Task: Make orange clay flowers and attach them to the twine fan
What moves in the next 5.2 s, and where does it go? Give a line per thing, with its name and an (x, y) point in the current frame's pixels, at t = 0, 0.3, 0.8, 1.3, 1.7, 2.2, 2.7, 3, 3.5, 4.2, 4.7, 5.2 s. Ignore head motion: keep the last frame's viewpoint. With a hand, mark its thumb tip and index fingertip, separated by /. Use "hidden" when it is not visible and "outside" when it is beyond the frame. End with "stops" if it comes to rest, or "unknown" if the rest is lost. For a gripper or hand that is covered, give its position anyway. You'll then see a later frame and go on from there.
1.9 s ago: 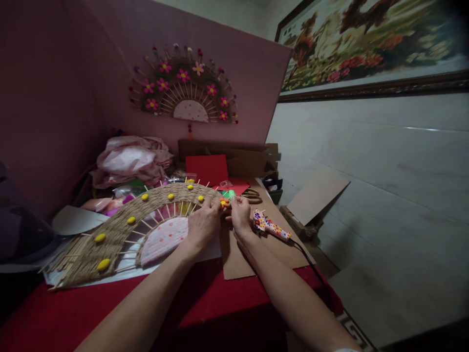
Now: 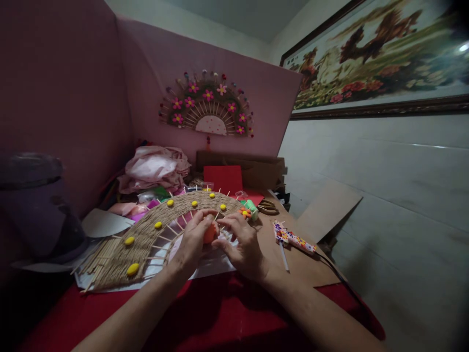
small orange clay petal: hidden hidden hidden hidden hidden hidden (219, 234) (220, 231) (219, 230) (229, 220) (222, 224) (224, 227)
left hand: (215, 214)/(218, 214) (221, 219)/(222, 222) (220, 218)/(216, 221) (222, 220)/(221, 226) (222, 221)/(215, 228) (219, 231)/(213, 231) (219, 233)/(213, 227) (220, 226)/(216, 226) (221, 231)/(215, 227) (213, 218)/(214, 225) (221, 220)/(221, 229) (223, 222)/(220, 236)
right hand: (216, 239)/(217, 224) (219, 237)/(215, 233) (219, 234)/(219, 222) (220, 232)/(220, 229) (221, 232)/(219, 230) (219, 233)/(217, 235) (218, 236)/(216, 234) (220, 233)/(218, 231) (220, 233)/(219, 230) (231, 219)/(229, 218) (226, 225)/(226, 225) (225, 226)/(224, 227)

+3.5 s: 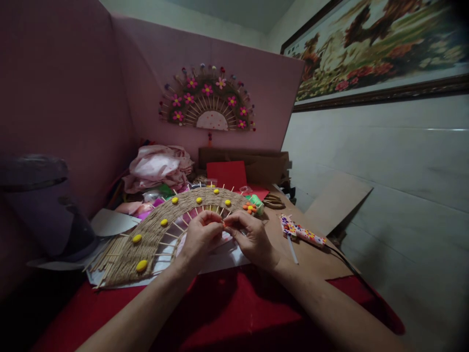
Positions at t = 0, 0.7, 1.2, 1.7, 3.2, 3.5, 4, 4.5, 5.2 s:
small orange clay petal: (224, 225) (234, 214) (227, 218) (229, 221) (227, 221) (233, 217) (229, 218) (231, 216) (227, 220)
left hand: (226, 225)/(220, 221) (218, 212)/(219, 220) (226, 214)/(226, 224) (228, 216)/(225, 231) (230, 220)/(226, 228) (220, 219)/(220, 217) (215, 218)/(217, 219) (216, 217)/(218, 217) (229, 215)/(222, 228)
right hand: (226, 227)/(224, 225) (236, 213)/(234, 212) (231, 219)/(231, 220) (230, 220)/(229, 221) (228, 224)/(227, 223) (234, 217)/(234, 216) (230, 218)/(227, 218) (233, 216)/(229, 213) (229, 223)/(228, 218)

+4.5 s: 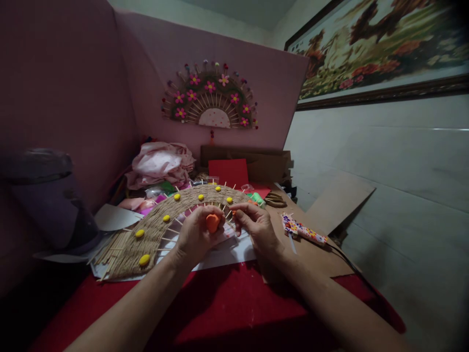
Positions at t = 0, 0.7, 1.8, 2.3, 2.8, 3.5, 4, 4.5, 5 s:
large orange clay lump: (212, 223) (215, 233) stops
left hand: (218, 213)/(220, 213) (231, 211)/(224, 224) stops
right hand: (235, 212)/(232, 210) (231, 219)/(230, 214) (229, 222)/(229, 219) (229, 221)/(228, 218) (231, 220)/(229, 217) stops

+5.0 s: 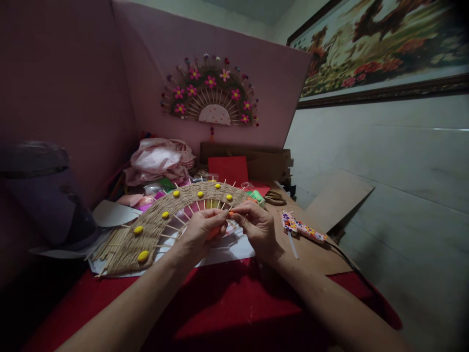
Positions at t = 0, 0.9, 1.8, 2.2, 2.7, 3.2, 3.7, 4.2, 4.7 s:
small orange clay petal: (232, 214) (230, 213) (233, 192) stops
left hand: (230, 211)/(227, 221) (229, 210)/(227, 219) (226, 220)/(227, 227) (223, 222)/(226, 229) (224, 222)/(226, 229) (222, 223)/(224, 231) stops
right hand: (233, 215)/(232, 213) (230, 217)/(228, 214) (235, 193)/(234, 192) (236, 195)/(233, 194) (235, 194)/(232, 195) (239, 193)/(234, 194) (237, 198)/(233, 197) (235, 198)/(234, 199) (235, 201)/(230, 195)

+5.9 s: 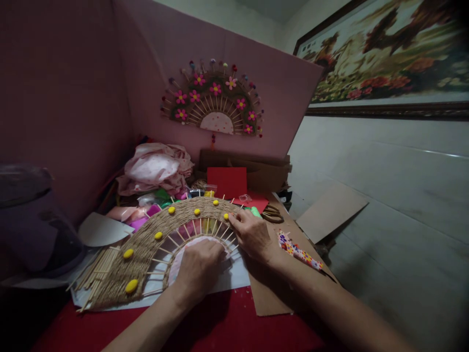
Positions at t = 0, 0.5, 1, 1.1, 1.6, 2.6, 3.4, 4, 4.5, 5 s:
large orange clay lump: hidden (200, 244) (205, 249) (206, 248) (208, 241) (211, 246) (205, 247) (205, 256) (201, 253) (199, 257)
small orange clay petal: hidden hidden hidden hidden hidden (220, 240) (223, 241) (222, 236) (216, 231) (216, 230)
left hand: (221, 252)/(219, 258) (202, 216)/(209, 222) (211, 223)/(218, 233) (213, 224)/(218, 234) (223, 240)/(220, 236) (220, 236)/(220, 230) (216, 229)/(214, 241) (222, 235)/(220, 241) (218, 231)/(215, 239) (218, 231)/(215, 235)
right hand: (234, 225)/(228, 216) (214, 241)/(211, 235) (208, 252)/(204, 251) (210, 250)/(206, 250) (221, 241)/(216, 242) (219, 245)/(216, 238) (223, 242)/(220, 238) (222, 241)/(223, 234) (222, 242)/(221, 233) (224, 237)/(222, 233)

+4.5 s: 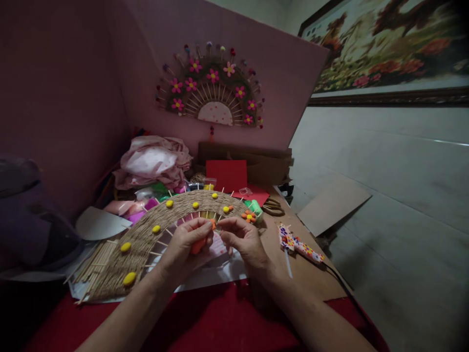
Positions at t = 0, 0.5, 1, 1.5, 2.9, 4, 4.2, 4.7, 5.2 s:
large orange clay lump: (197, 246) (195, 250) hidden hidden hidden (203, 255) stops
small orange clay petal: (213, 224) (212, 223) (218, 228) (227, 241) (222, 233) (219, 237) (220, 236) (226, 227) (219, 232)
left hand: (215, 224)/(212, 232) (215, 224)/(212, 229) (218, 228)/(216, 231) (228, 245)/(225, 242) (220, 228)/(216, 240) (218, 225)/(216, 243) (220, 228)/(217, 245) (219, 230)/(219, 231) (220, 228)/(215, 242)
right hand: (219, 235)/(218, 226) (221, 230)/(219, 226) (225, 242)/(220, 225) (227, 243)/(221, 223) (223, 233)/(222, 233) (221, 238)/(217, 232) (219, 239)/(216, 234) (226, 228)/(224, 227) (219, 238)/(218, 229)

